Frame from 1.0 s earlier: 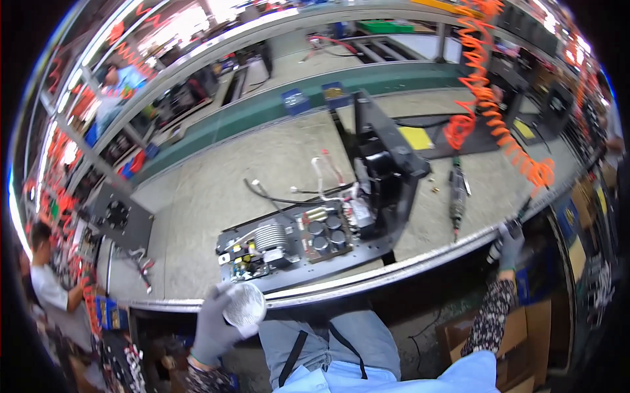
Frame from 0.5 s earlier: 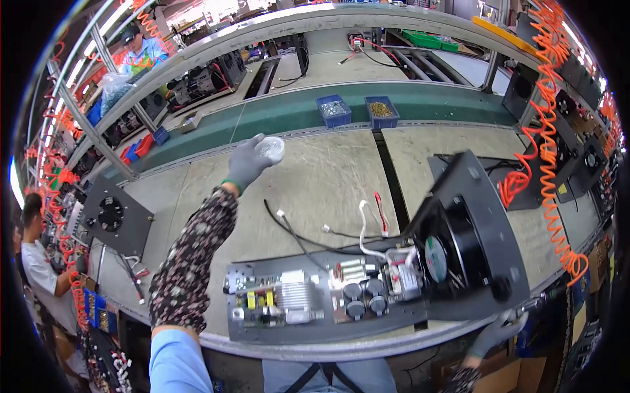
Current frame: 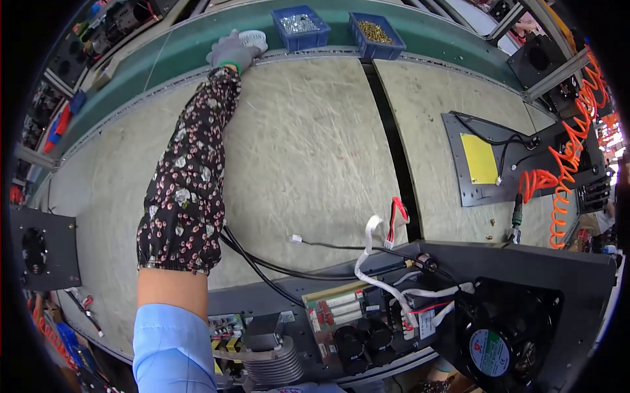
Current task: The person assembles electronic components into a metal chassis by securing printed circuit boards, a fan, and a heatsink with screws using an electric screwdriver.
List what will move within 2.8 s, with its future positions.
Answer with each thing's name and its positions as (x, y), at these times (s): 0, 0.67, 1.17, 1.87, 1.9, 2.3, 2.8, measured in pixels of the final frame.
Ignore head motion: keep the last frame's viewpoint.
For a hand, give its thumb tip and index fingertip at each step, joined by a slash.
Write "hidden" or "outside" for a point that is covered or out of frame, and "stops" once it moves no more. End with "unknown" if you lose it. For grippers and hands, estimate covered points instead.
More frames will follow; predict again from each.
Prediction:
electric screwdriver: (510, 312) (506, 341) hidden hidden hidden hidden hidden
thin black cable with white connector: (260, 273) (260, 273) (280, 225) (268, 247) (265, 252) hidden hidden
left hand: (262, 50)/(233, 31) (137, 310)/(106, 288) (150, 317)/(126, 311) (148, 319)/(129, 314) (148, 320)/(129, 314) (145, 322)/(130, 317) (144, 324)/(130, 318)
right hand: (476, 326)/(489, 326) (480, 339)/(495, 329) (253, 197)/(261, 172) (231, 231)/(231, 221) (230, 234)/(229, 226) (249, 288)/(257, 270) (265, 276)/(266, 260)

